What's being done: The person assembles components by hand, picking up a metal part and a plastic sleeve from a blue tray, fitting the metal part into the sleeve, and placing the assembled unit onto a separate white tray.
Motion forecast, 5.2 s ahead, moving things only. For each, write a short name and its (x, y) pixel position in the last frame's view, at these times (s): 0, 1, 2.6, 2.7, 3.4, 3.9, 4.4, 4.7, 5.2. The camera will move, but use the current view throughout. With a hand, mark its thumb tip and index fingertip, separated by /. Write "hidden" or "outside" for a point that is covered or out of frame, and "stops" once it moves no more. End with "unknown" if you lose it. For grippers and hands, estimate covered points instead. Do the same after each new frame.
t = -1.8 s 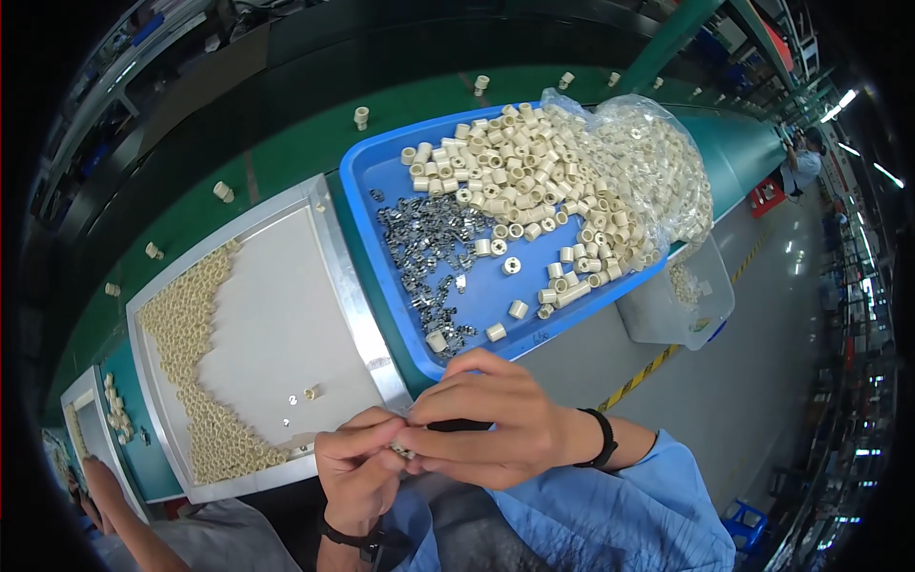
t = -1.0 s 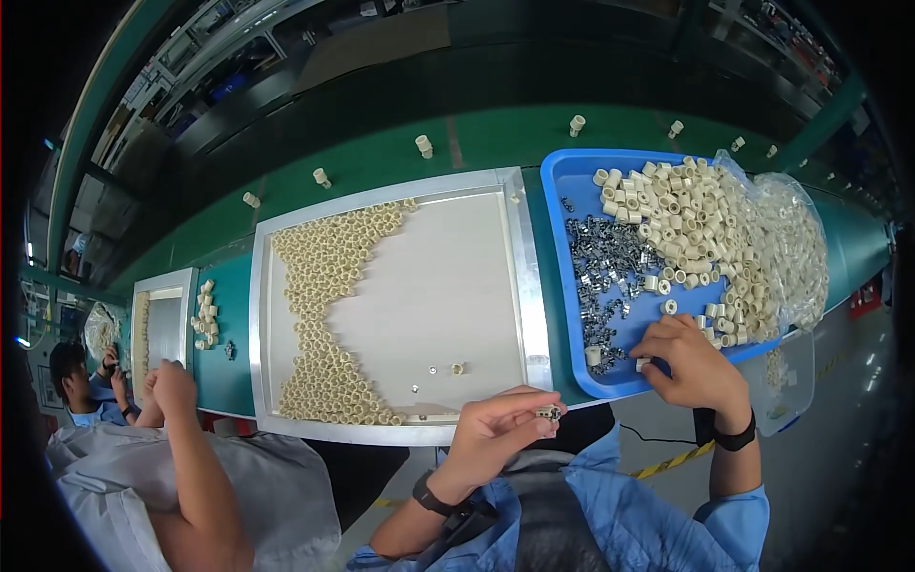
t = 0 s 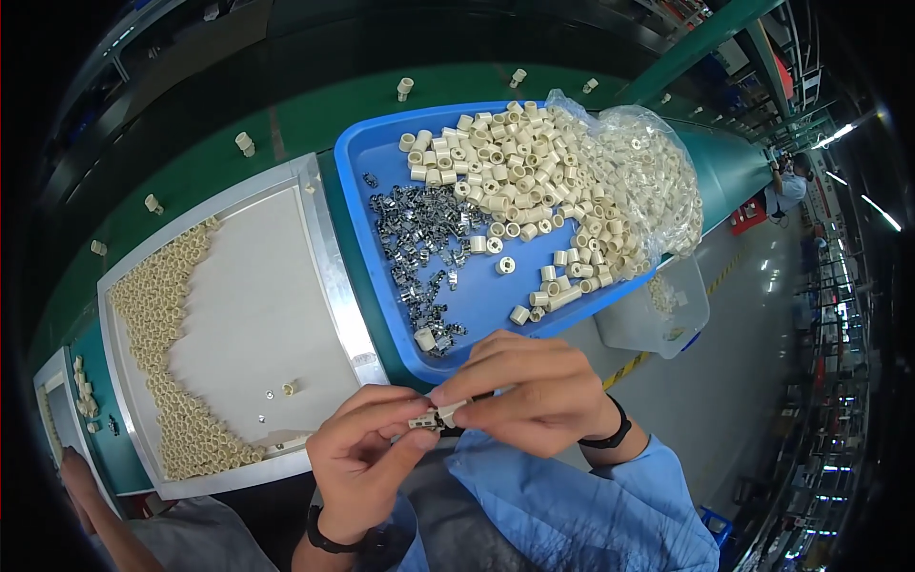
cream plastic sleeve: (452, 413) (435, 405) (288, 389) (288, 384) (256, 383) (249, 373) (253, 366) (154, 328) (63, 295)
left hand: (425, 435)/(420, 400) (421, 410)/(426, 381) (311, 391)/(296, 377) (294, 395)/(282, 385) (265, 389)/(253, 384) (261, 384)/(250, 374) (266, 373)/(256, 365) (170, 340)/(161, 332) (71, 294)/(69, 300)
right hand: (472, 422)/(460, 416) (462, 408)/(444, 404) (513, 295)/(508, 267) stops

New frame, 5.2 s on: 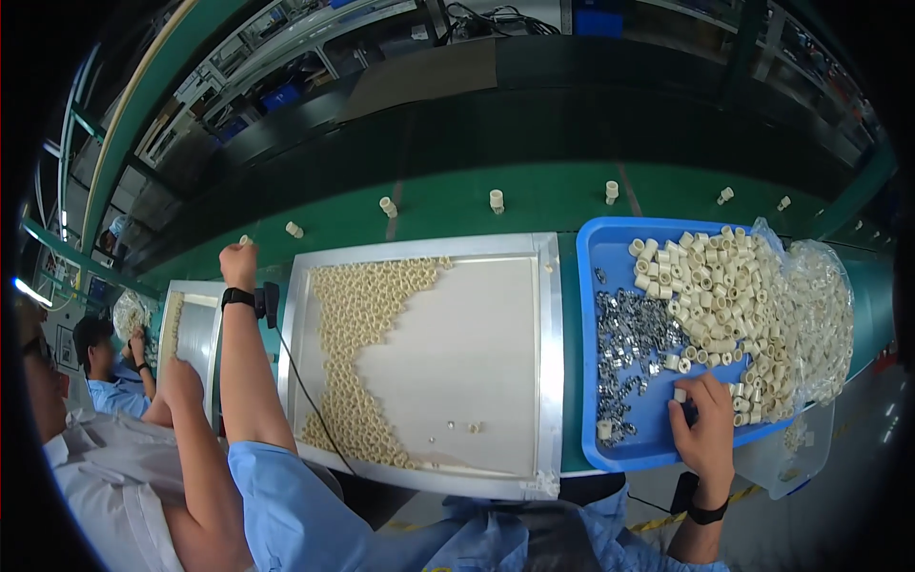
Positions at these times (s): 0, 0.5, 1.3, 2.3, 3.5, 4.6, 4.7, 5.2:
cream plastic sleeve: (244, 240) (255, 245) (264, 238) (377, 241) stops
cream plastic sleeve: (681, 395) (691, 403) (690, 403) (678, 396) hidden (648, 437) stops
small metal clip: hidden hidden hidden hidden (615, 428) (561, 520) (549, 516) (548, 517)
left hand: (254, 244)/(250, 248) (261, 251)/(257, 252) (272, 246)/(270, 244) (373, 343)/(361, 335) (534, 460)/(545, 451) (539, 501)/(544, 491) (538, 504)/(541, 497) (538, 508)/(542, 508)
right hand: (679, 406)/(684, 391) (686, 416)/(693, 398) (685, 416)/(692, 397) (675, 406)/(684, 387) (620, 435)/(611, 421) (577, 527)/(577, 524) (574, 529)/(570, 526) (573, 532)/(566, 527)

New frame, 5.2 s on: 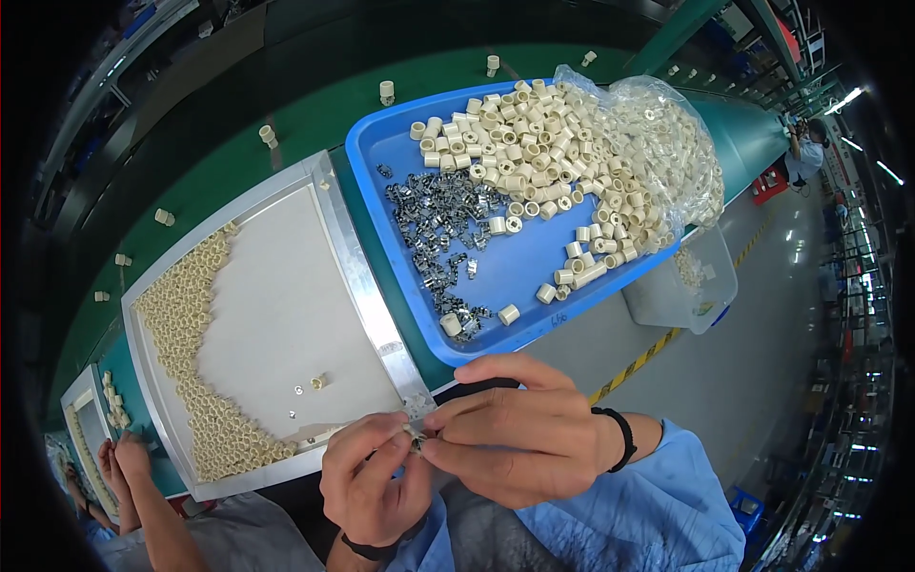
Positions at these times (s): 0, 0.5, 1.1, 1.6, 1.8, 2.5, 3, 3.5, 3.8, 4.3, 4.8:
cream plastic sleeve: (545, 293) (545, 293) (545, 293) (549, 291) (542, 294) (554, 311) (509, 389) (474, 405) (480, 387) (446, 371) (390, 340)
small cream plastic core: (413, 435) (410, 421) (440, 429) (407, 399) (419, 396) (433, 394) (464, 412) (451, 415) (455, 400) (429, 382) hidden
small metal clip: (417, 443) (416, 432) (444, 435) (412, 395) (424, 392) (438, 389) (471, 406) hidden hidden hidden hidden
left hand: (414, 437)/(402, 436) (411, 428)/(403, 418) (438, 432)/(430, 418) (412, 405)/(401, 385) (424, 402)/(413, 382) (438, 397)/(427, 377) (465, 420)/(453, 402) (445, 419)/(444, 399) (461, 402)/(452, 380) (437, 390)/(423, 368) (384, 357)/(369, 335)
right hand: (454, 450)/(435, 449) (447, 426)/(432, 421) (461, 430)/(446, 416) (555, 297)/(541, 269) (555, 296)/(534, 285) (558, 326)/(545, 302) (513, 401)/(504, 370) (479, 417)/(473, 397) (474, 406)/(465, 389) (445, 379)/(439, 366) (447, 359)/(426, 305)

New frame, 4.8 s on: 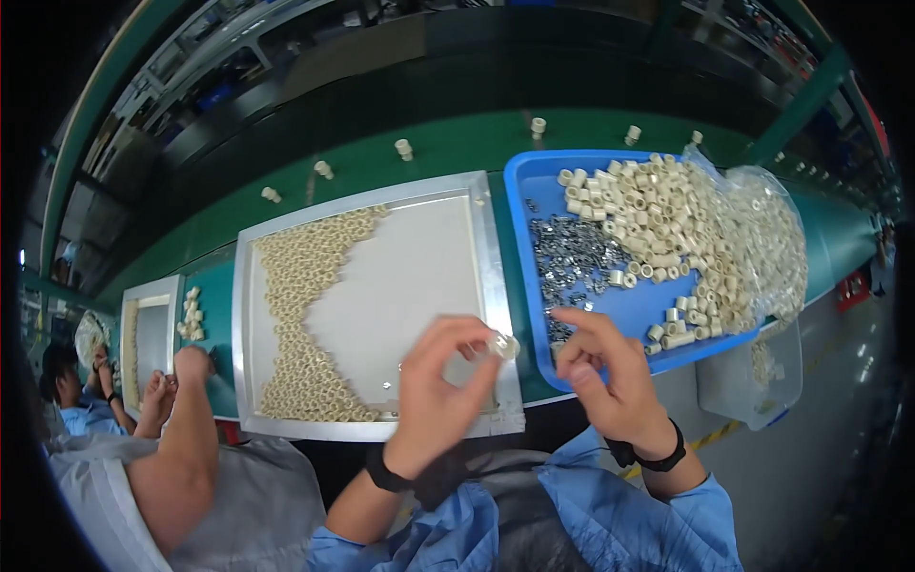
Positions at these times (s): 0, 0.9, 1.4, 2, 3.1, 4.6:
cream plastic sleeve: (505, 346) (231, 204) (254, 199) stops
small cream plastic core: hidden hidden hidden hidden (392, 369) (526, 437)
left hand: (498, 357)/(494, 334) (229, 224)/(229, 221) (208, 198)/(200, 199) (319, 374)/(314, 369) (387, 382)/(386, 363) (521, 446)/(533, 418)
right hand: (558, 370)/(552, 323) (630, 345)/(628, 318) (637, 323)/(638, 299) (628, 302)/(632, 277) (590, 323)/(587, 315) (541, 448)/(550, 418)

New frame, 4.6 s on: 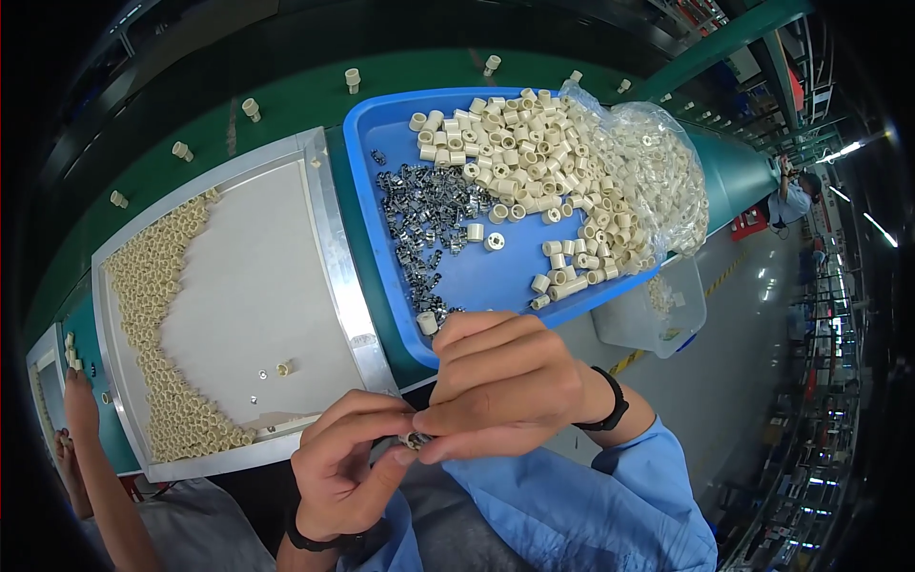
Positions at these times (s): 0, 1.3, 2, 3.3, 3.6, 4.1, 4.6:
cream plastic sleeve: (540, 283) (540, 283) (548, 279) (436, 372) (454, 366) (447, 402) (434, 390)
small cream plastic core: (409, 440) (421, 448) (380, 414) (419, 391) (414, 392) (434, 410) (418, 396)
small metal clip: (419, 439) (431, 450) (384, 412) (428, 388) (423, 388) hidden hidden
left hand: (408, 451)/(410, 418) (420, 458)/(428, 430) (376, 424)/(374, 395) (417, 403)/(419, 369) (414, 401)/(415, 370) (424, 420)/(428, 395) (422, 410)/(418, 373)
right hand: (426, 460)/(427, 425) (432, 472)/(443, 442) (547, 289)/(537, 262) (448, 385)/(430, 359) (457, 388)/(442, 354) (466, 418)/(455, 405) (446, 403)/(436, 386)

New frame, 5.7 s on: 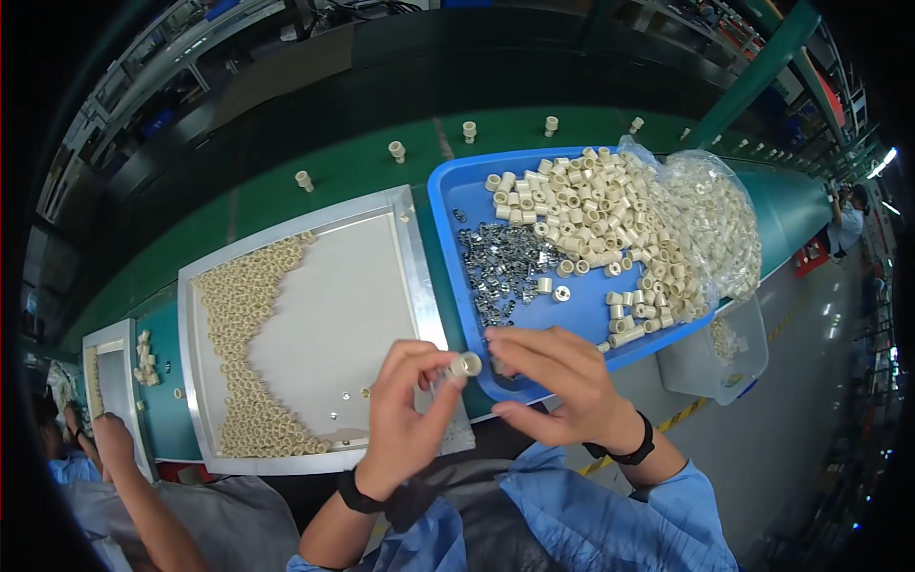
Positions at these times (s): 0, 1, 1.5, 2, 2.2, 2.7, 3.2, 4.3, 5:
cream plastic sleeve: (469, 365) (232, 212) (274, 195) stops
cream plastic sleeve: (562, 293) (562, 293) (557, 295) (562, 308) (555, 312) (543, 346) stops
small cream plastic core: hidden hidden hidden hidden (249, 317) (331, 381) (419, 411) (459, 442) (467, 446)
small metal clip: hidden hidden hidden hidden hidden hidden (522, 308) (470, 437) (477, 444)
left hand: (449, 381)/(446, 357) (236, 223)/(232, 220) (258, 314)/(253, 307) (269, 313)/(257, 309) (259, 315)/(248, 309) (332, 386)/(325, 367) (414, 422)/(420, 399) (451, 448)/(463, 424) (462, 454)/(472, 430)
right hand: (503, 395)/(496, 353) (583, 337)/(577, 305) (562, 311)/(556, 282) (565, 314)/(569, 296) (562, 311)/(565, 294) (536, 308)/(531, 297) (532, 319)/(532, 307) (501, 451)/(485, 443) (503, 451)/(489, 442)

